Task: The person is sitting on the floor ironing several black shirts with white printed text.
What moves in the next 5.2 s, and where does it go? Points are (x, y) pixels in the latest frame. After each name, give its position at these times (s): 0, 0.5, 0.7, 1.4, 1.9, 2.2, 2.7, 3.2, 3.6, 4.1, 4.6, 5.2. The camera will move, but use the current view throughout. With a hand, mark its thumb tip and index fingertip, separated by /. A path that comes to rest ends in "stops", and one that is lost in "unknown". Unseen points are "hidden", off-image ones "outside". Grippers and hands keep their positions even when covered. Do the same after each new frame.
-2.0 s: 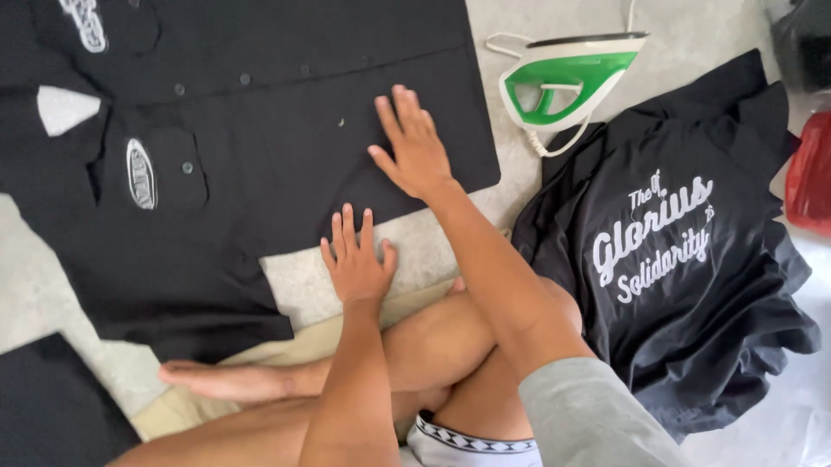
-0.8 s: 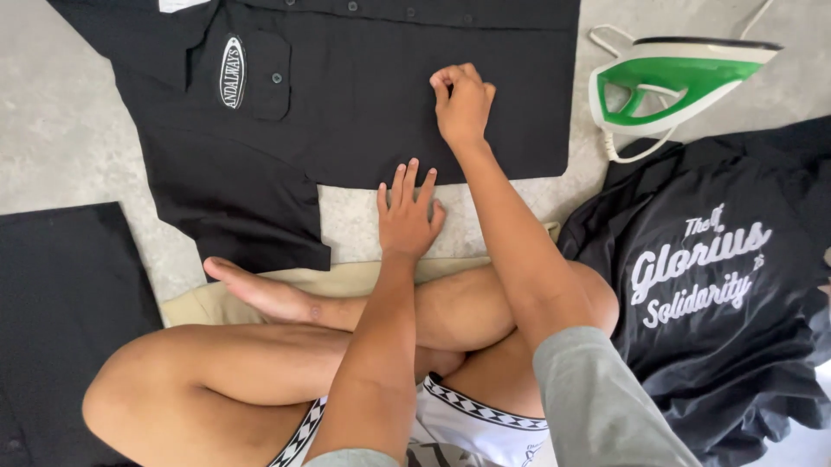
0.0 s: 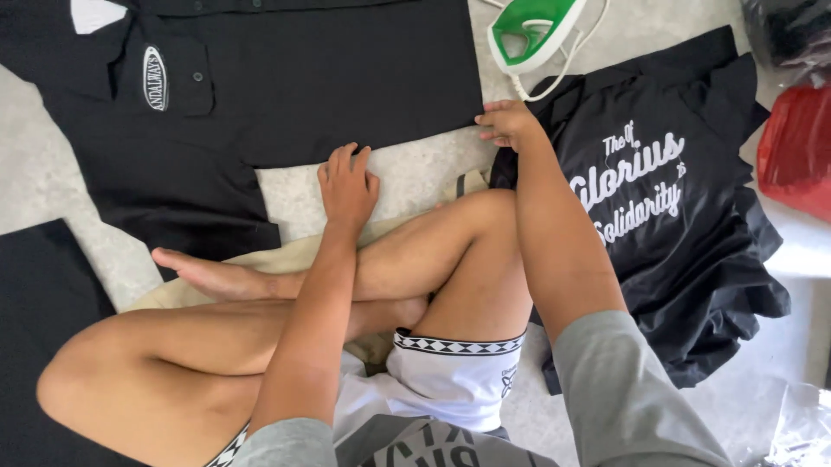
black button-up shirt with oval patch: (260, 80) (273, 85) (271, 89) (272, 89) (272, 112) (274, 114) (258, 110) (242, 103) (246, 109) (237, 108) (227, 98) (259, 134)
left hand: (364, 175)/(367, 151) (371, 177)/(371, 154) (371, 177)/(371, 154) (364, 175)/(365, 151) (341, 178)/(335, 163) (260, 182)/(266, 186) (252, 164)/(257, 166) (257, 158)/(270, 163) (253, 158)/(258, 162) (250, 167)/(254, 172) (264, 172)/(253, 155) (222, 198)/(195, 174)
right hand: (477, 123)/(486, 114) (469, 123)/(475, 105) (469, 117)/(479, 94) (474, 131)/(487, 131) (392, 166)/(383, 147) (381, 160)/(368, 146) (396, 159)/(383, 145) (389, 155)/(373, 147) (377, 160)/(375, 143) (406, 138)/(412, 126) (454, 130)/(469, 131) (378, 159)/(381, 141)

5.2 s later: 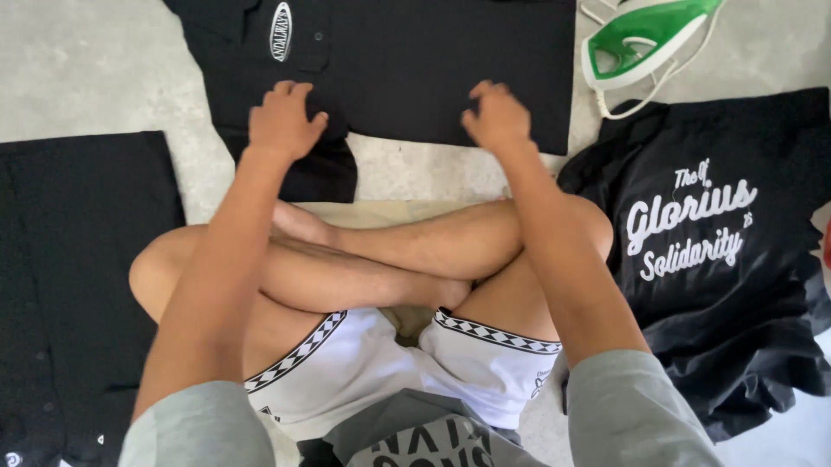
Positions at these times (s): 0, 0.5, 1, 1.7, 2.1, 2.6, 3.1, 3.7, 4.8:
black button-up shirt with oval patch: (370, 65) (384, 82) (397, 41) outside outside outside outside outside (407, 4)
left hand: (320, 119)/(301, 90) (239, 125)/(236, 136) (241, 98)/(208, 74) outside outside (285, 64)/(271, 55) (314, 75)/(299, 68) (394, 99)/(379, 94) (362, 71)/(353, 53)
right hand: (476, 118)/(483, 101) (358, 172)/(366, 178) (390, 128)/(392, 118) outside (366, 4)/outside (345, 129)/(349, 80) (386, 96)/(389, 75) (417, 71)/(419, 61) (396, 52)/(393, 40)

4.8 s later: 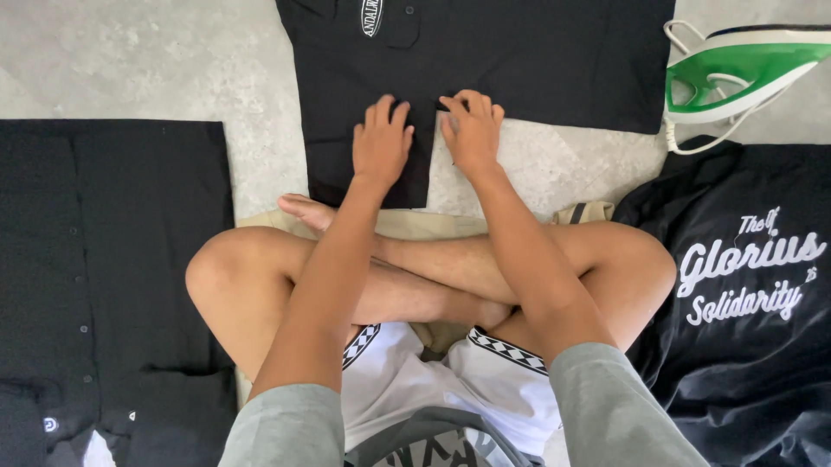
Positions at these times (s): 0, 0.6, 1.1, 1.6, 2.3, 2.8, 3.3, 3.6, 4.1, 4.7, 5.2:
black button-up shirt with oval patch: (454, 58) (471, 46) (434, 42) (425, 50) (453, 14) stops
green and white iron: (738, 75) (738, 75) (738, 75) (738, 75) (738, 75) (752, 71) (804, 50) (818, 18) (689, 44) (688, 34) (696, 19)
left hand: (410, 132)/(402, 113) (401, 128)/(335, 92) (444, 152)/(443, 111) (443, 134)/(436, 96) (443, 132)/(434, 94) (486, 133)/(480, 86) (541, 146)/(543, 106) (533, 149)/(536, 108) (536, 144)/(537, 104) stops
right hand: (444, 115)/(442, 104) (410, 176)/(432, 115) (544, 130)/(546, 113) (647, 132)/(643, 130) (663, 124)/(654, 128) (706, 109)/(731, 111) (740, 86)/(747, 86) (767, 54)/(777, 63) (636, 68)/(656, 68) (645, 36)/(664, 41) (650, 27)/(672, 26)

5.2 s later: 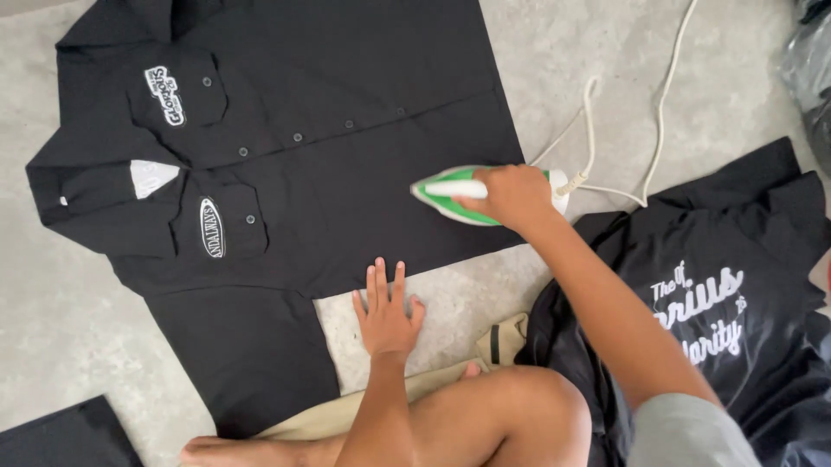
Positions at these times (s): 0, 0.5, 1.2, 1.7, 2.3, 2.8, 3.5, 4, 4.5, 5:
green and white iron: (488, 196) (480, 172) (489, 133) (473, 139) (444, 150) (421, 162) (412, 174) (421, 201) (404, 204) (389, 188)
left hand: (413, 301)/(400, 264) (416, 302)/(403, 266) (419, 300)/(404, 267) (419, 301)/(404, 267) (416, 297)/(399, 263) (417, 296)/(399, 262) (419, 296)/(401, 263) (406, 305)/(392, 279) (364, 313)/(346, 286) (363, 311)/(344, 283)
right hand: (458, 199)/(479, 184) (446, 172)/(472, 156) (456, 142)/(486, 118) (438, 144)/(467, 118) (411, 158)/(438, 129) (385, 174)/(413, 141) (377, 189)/(403, 157) (378, 211)/(403, 177) (372, 220)/(399, 190) (352, 196)/(379, 166)

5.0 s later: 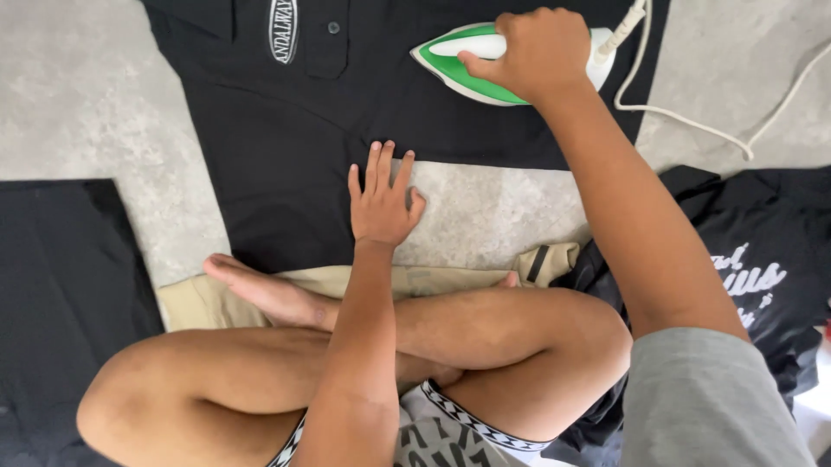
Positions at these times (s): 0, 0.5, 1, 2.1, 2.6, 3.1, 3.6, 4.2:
green and white iron: (509, 62) (527, 27) (527, 24) (521, 130) (535, 157) (537, 173) (606, 172) (560, 102)
left hand: (413, 190)/(407, 152) (414, 190)/(408, 155) (416, 188)/(410, 153) (416, 190)/(410, 156) (416, 191)/(414, 161) (419, 208)/(417, 179) stops
right hand: (466, 53)/(513, 30) outside outside (480, 141)/(516, 112) (498, 165)/(526, 153) (496, 186)/(524, 177) (572, 173)/(609, 170) (532, 78)/(576, 78)

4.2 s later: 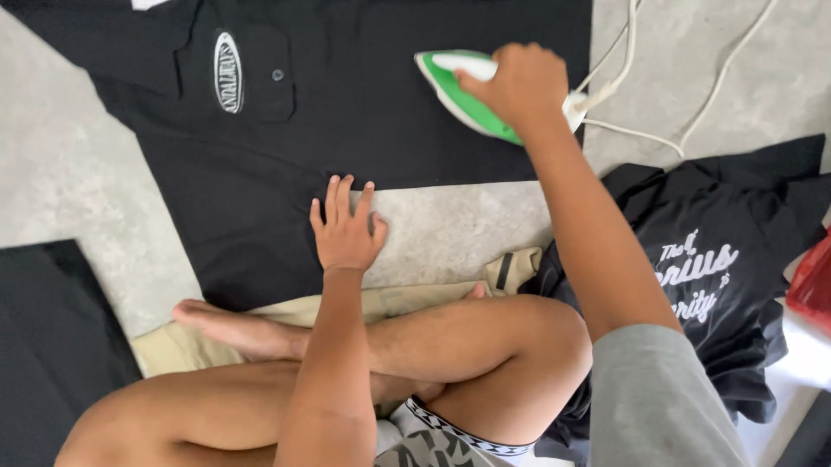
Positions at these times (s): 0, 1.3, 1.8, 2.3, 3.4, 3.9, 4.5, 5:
green and white iron: (493, 95) (427, 68) (410, 45) (404, 44) (371, 26) (422, 91) (407, 75) (394, 82)
right hand: (462, 75)/(506, 70) (384, 53)/(433, 36) (367, 11)/outside (358, 17)/(410, 2) outside (381, 99)/(428, 72) (361, 68)/(410, 47) (347, 90)/(396, 61)

